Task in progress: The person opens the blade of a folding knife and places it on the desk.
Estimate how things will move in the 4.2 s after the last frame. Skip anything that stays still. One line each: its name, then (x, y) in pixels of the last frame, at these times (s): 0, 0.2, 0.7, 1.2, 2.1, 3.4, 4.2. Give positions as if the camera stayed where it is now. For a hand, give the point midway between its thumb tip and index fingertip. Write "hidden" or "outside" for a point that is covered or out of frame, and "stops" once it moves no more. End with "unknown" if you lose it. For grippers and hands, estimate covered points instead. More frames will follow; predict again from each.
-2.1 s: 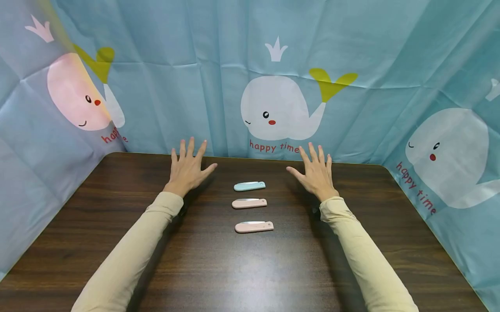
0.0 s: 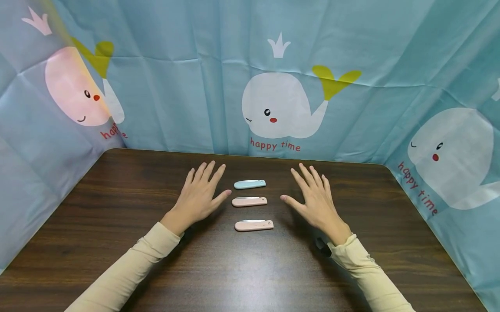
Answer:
left hand: (221, 179) (223, 182) (226, 190) (231, 199) (237, 222) (237, 230) (245, 226)
right hand: (282, 184) (282, 186) (277, 195) (271, 207) (262, 224) (261, 228) (256, 226)

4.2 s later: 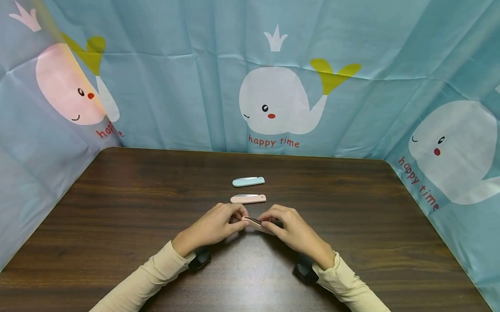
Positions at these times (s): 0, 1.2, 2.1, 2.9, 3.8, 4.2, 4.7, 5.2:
pink folding knife: (258, 224) (261, 224) (262, 226) (261, 228) (254, 220) (255, 225) (252, 225) (251, 214)
left hand: (243, 225) (247, 220) (247, 221) (247, 225) (239, 216) (243, 224) (242, 224) (238, 211)
right hand: (255, 224) (257, 220) (257, 217) (259, 217) (268, 208) (264, 212) (266, 213) (278, 205)

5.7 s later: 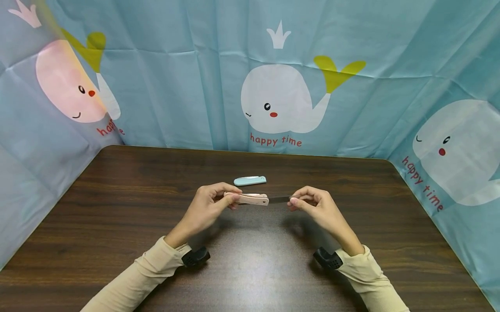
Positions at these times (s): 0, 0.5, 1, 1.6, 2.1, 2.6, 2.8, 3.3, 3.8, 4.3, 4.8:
pink folding knife: (252, 199) (253, 200) (256, 204) (259, 215) (257, 220) stops
left hand: (235, 197) (235, 197) (238, 205) (239, 221) (236, 225) (235, 223) (235, 223) (234, 222) (233, 219) (231, 208) (231, 200)
right hand: (286, 202) (285, 206) (290, 202) (292, 204) (291, 211) (289, 214) (289, 215) (289, 211) (288, 212) (278, 205) (265, 200)

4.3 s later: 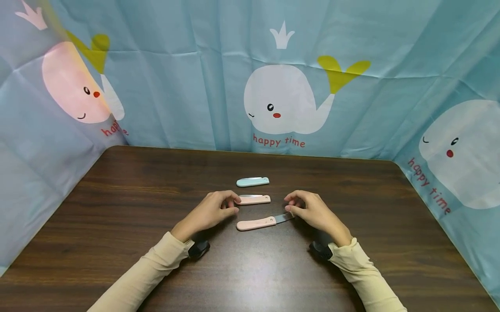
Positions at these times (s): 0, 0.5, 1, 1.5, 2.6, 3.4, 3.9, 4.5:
pink folding knife: (253, 199) (253, 199) (252, 200) (251, 201) (250, 200) (256, 205) (263, 214) (265, 215)
left hand: (234, 209) (234, 201) (234, 201) (233, 204) (236, 201) (248, 207) (252, 214) (248, 214)
right hand: (281, 206) (267, 201) (256, 198) (254, 201) (253, 202) (251, 204) (257, 211) (270, 203)

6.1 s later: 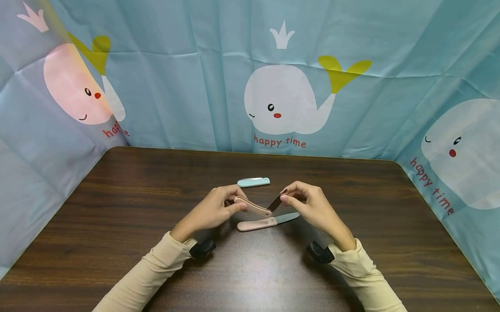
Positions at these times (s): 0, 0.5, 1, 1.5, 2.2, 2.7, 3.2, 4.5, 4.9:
pink folding knife: (256, 208) (253, 200) (252, 194) (251, 192) (254, 195) (256, 201) (255, 204) stops
left hand: (242, 207) (237, 199) (235, 194) (233, 191) (237, 195) (235, 202) (234, 207) (234, 205) (232, 200)
right hand: (277, 199) (282, 195) (286, 196) (285, 203) (288, 196) (289, 195) (291, 194) (292, 196) (288, 194)

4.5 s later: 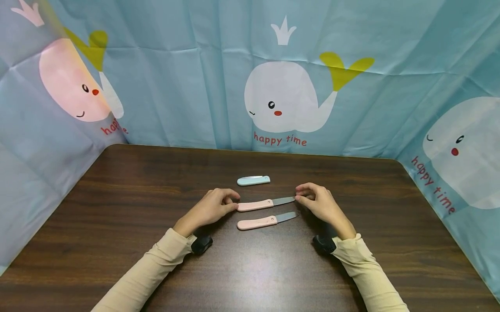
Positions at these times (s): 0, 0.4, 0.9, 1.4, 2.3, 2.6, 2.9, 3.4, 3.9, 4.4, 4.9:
light blue folding knife: (254, 180) (254, 180) (254, 180) (254, 180) (252, 185) (253, 186) (253, 184) (257, 185) (262, 191) (264, 199) (265, 202)
left hand: (233, 204) (232, 199) (232, 188) (233, 184) (234, 187) (234, 188) (236, 185) (241, 183) (246, 190) (251, 198) (253, 201)
right hand: (293, 195) (288, 193) (275, 187) (266, 181) (261, 187) (261, 187) (261, 187) (266, 189) (261, 190) (257, 195) (256, 198)

